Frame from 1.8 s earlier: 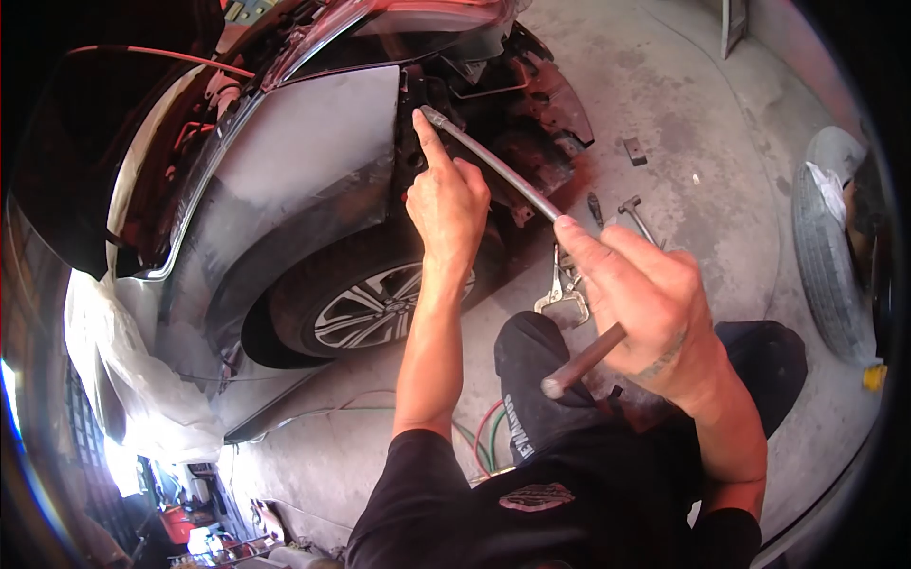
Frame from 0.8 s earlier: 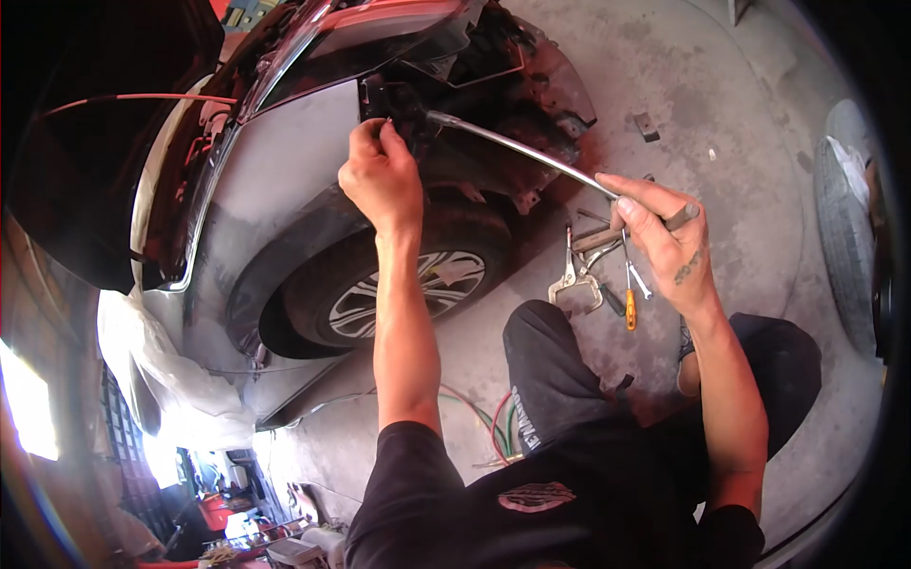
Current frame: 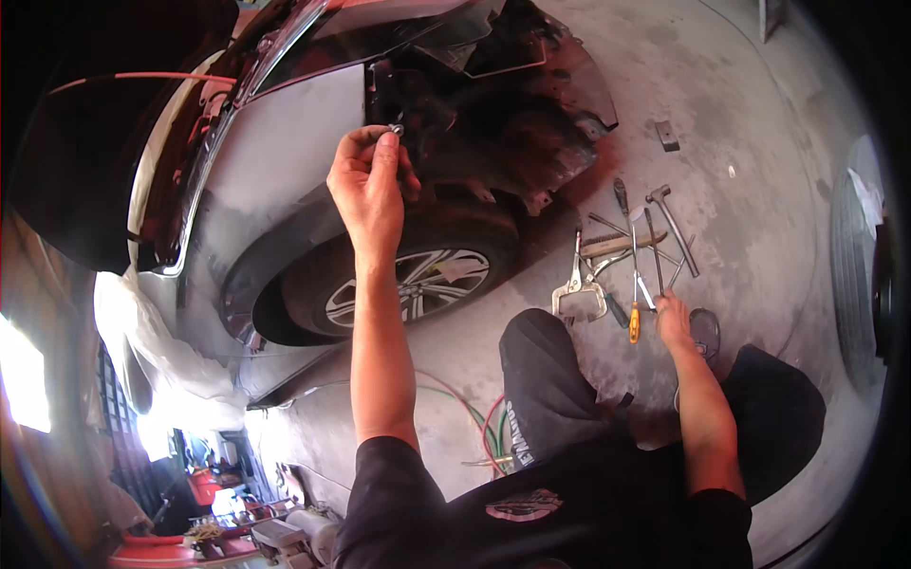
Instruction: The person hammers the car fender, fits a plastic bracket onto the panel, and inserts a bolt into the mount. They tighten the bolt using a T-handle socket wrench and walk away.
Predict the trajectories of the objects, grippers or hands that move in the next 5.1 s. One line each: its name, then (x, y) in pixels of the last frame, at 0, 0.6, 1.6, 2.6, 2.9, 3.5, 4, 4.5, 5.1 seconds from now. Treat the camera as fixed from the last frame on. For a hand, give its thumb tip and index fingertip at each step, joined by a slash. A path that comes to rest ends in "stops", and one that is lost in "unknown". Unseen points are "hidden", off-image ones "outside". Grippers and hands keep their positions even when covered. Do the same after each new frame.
T-handle socket wrench: (655, 256) (618, 243) (618, 243) (618, 243) (618, 243) (618, 243) (618, 243) (618, 243) hidden
small silver bolt: (396, 129) (418, 164) (387, 117) stops
left hand: (392, 133)/(396, 135) (413, 166)/(417, 162) (499, 313)/(500, 306) (515, 330)/(518, 324) (518, 331)/(521, 322) (519, 327)/(519, 318) (502, 286)/(499, 271) (515, 318)/(514, 306) (519, 325)/(520, 316)
right hand: (661, 314)/(658, 304) (440, 174)/(429, 161) (393, 115)/(399, 115) (388, 114)/(395, 112) (394, 118)/(395, 115) (412, 145)/(397, 120) (419, 144)/(397, 119) (400, 114)/(395, 109) (397, 116)/(396, 110)

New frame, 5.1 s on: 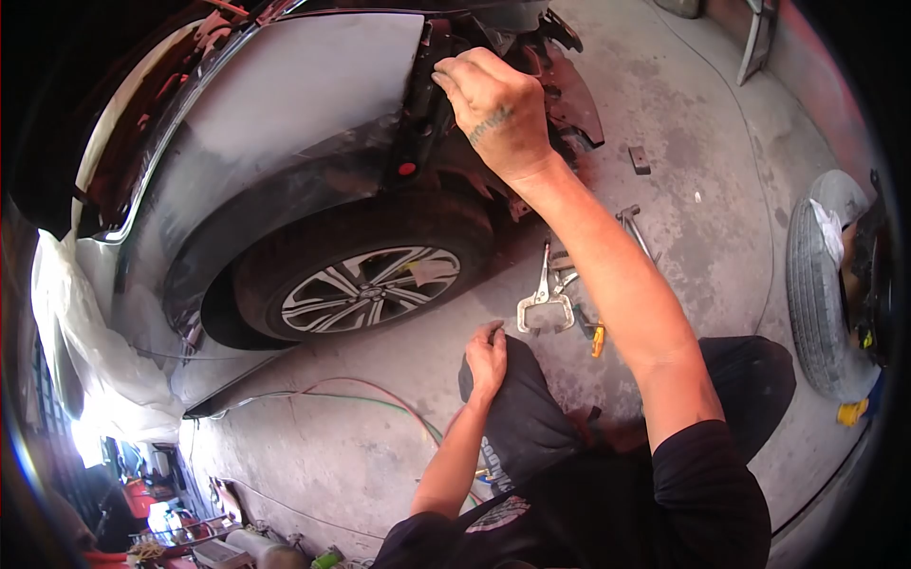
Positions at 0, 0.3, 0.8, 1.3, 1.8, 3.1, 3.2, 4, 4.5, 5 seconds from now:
small silver bolt: (434, 73) (434, 71) (443, 76) (456, 93) (458, 106) (472, 90) (466, 84) (437, 69) (433, 71) (438, 66)
left hand: (500, 331)/(499, 322) (498, 332)/(496, 324) (501, 329)/(500, 321) (503, 326)/(500, 318) (527, 312)/(527, 303) (467, 134)/(453, 112) (486, 166)/(476, 145) (470, 276)/(467, 260) (173, 169)/(158, 149) (185, 156)/(167, 138)
right hand: (443, 78)/(446, 71) (443, 75)/(444, 70) (446, 81)/(447, 73) (472, 86)/(461, 74) (467, 103)/(462, 93) (479, 102)/(483, 91) (474, 98)/(481, 85) (444, 76)/(450, 78) (438, 75)/(445, 78) (440, 69)/(447, 67)

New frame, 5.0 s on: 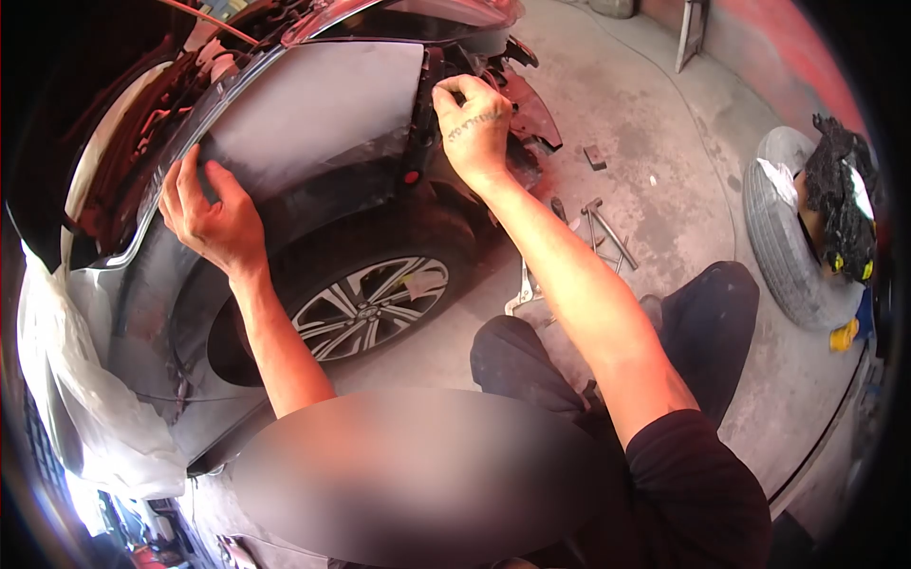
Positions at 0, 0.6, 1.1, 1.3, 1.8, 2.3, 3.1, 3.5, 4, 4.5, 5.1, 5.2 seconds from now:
T-handle socket wrench: (592, 239) (592, 239) (592, 239) (592, 239) (592, 239) (592, 239) (592, 239) (592, 239) (592, 239) (593, 250) (586, 201) (603, 196)
small silver bolt: (436, 87) (435, 90) (435, 91) (435, 90) (440, 88) (439, 89) (438, 89) (449, 97) (474, 128) (499, 162) (506, 220) (501, 211)
left hand: (211, 164)/(196, 145) (221, 160)/(207, 139) (428, 125)/(438, 92) (428, 128)/(440, 93) (444, 132)/(436, 89) (468, 124)/(438, 86) (438, 132)/(440, 90) (449, 102)/(439, 90) (438, 93)/(431, 86) (494, 159)/(494, 155) (496, 225)/(499, 217) (492, 215)/(497, 209)
right hand: (438, 89)/(442, 88) (441, 89)/(452, 86) (440, 89)/(447, 87) (443, 89)/(448, 88) (444, 89)/(446, 83) (448, 90)/(447, 85) (441, 91)/(445, 86) (460, 106)/(450, 92) (503, 163)/(492, 147) (590, 283)/(596, 276) (588, 250)/(593, 229) (610, 276)/(608, 232)

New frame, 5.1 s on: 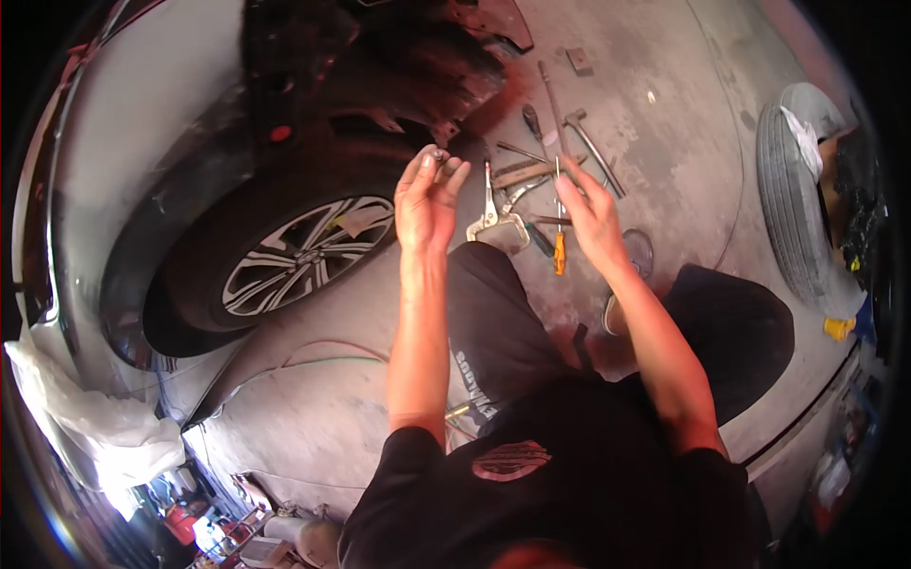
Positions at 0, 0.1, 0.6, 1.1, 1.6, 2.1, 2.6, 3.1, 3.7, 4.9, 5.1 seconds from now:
T-handle socket wrench: (557, 125) (574, 133) (575, 204) (537, 235) (521, 210) (495, 155) (483, 153) (481, 173) (465, 165) (553, 328) (626, 422)
small silver bolt: (440, 154) (430, 144) (415, 144) (373, 106) (287, 37) (290, 2) hidden hidden hidden hidden hidden
left hand: (426, 161)/(431, 149) (417, 152)/(426, 142) (399, 145)/(412, 133) (359, 105)/(377, 83) (292, 68)/(326, 33) (301, 43)/(327, 23) (296, 44)/(323, 25) (290, 44)/(320, 26) (286, 44)/(318, 24) (333, 37)/(382, 18) (373, 47)/(426, 30)
right hand: (556, 191)/(565, 161) (574, 253)/(580, 185) (695, 270)/(662, 248) (627, 288)/(589, 273) (582, 279)/(542, 255) (542, 248)/(517, 219) (526, 251)/(506, 220) (530, 272)/(521, 240) (523, 269)/(524, 229) (656, 319)/(672, 321) (697, 271)/(684, 334)

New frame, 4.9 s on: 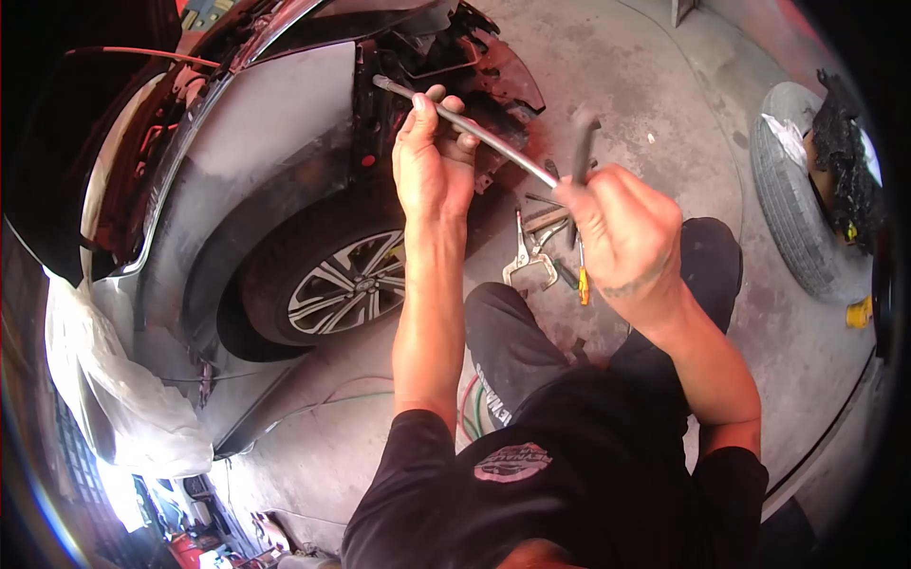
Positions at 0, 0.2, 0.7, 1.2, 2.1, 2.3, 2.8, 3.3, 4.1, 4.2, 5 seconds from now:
T-handle socket wrench: (491, 139) (497, 131) (488, 125) (481, 127) (474, 124) (480, 123) (470, 122) (469, 124) (472, 129) (469, 129) (478, 128)
left hand: (416, 97)/(439, 89) (440, 102)/(461, 95) (430, 97)/(456, 91) (424, 94)/(449, 91) (414, 89)/(435, 91) (414, 88)/(435, 90) (412, 86)/(433, 87) (416, 98)/(449, 92) (418, 97)/(447, 93) (416, 100)/(443, 96) (406, 91)/(429, 91)
right hand: (567, 185)/(592, 202) (581, 162)/(607, 212) (588, 149)/(597, 217) (564, 181)/(572, 217) (591, 204)/(588, 147) (575, 197)/(586, 161) (582, 203)/(560, 156) (586, 192)/(600, 149) (582, 201)/(563, 154) (568, 194)/(565, 157) (558, 206)/(565, 190)

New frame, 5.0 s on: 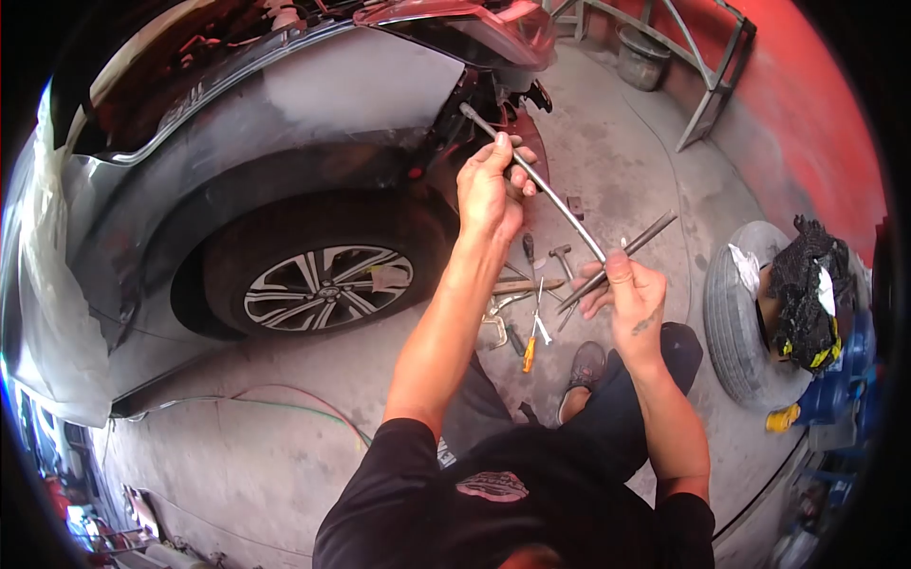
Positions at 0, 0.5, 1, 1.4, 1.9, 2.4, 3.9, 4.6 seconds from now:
T-handle socket wrench: (548, 189) (546, 191) (545, 195) (544, 194) (530, 202) (533, 188) (586, 333) hidden
left hand: (499, 131)/(514, 141) (497, 133)/(513, 140) (499, 146)/(523, 151) (499, 143)/(520, 151) (493, 145)/(513, 150) (500, 143)/(517, 151) (418, 171)/(420, 188) (411, 170)/(415, 192)
right hand: (592, 272)/(595, 262) (603, 267)/(610, 235) (620, 256)/(587, 266) (600, 289)/(626, 262) (589, 274)/(588, 256) (567, 249)/(560, 212) (586, 342)/(583, 329) (555, 345)/(553, 324)

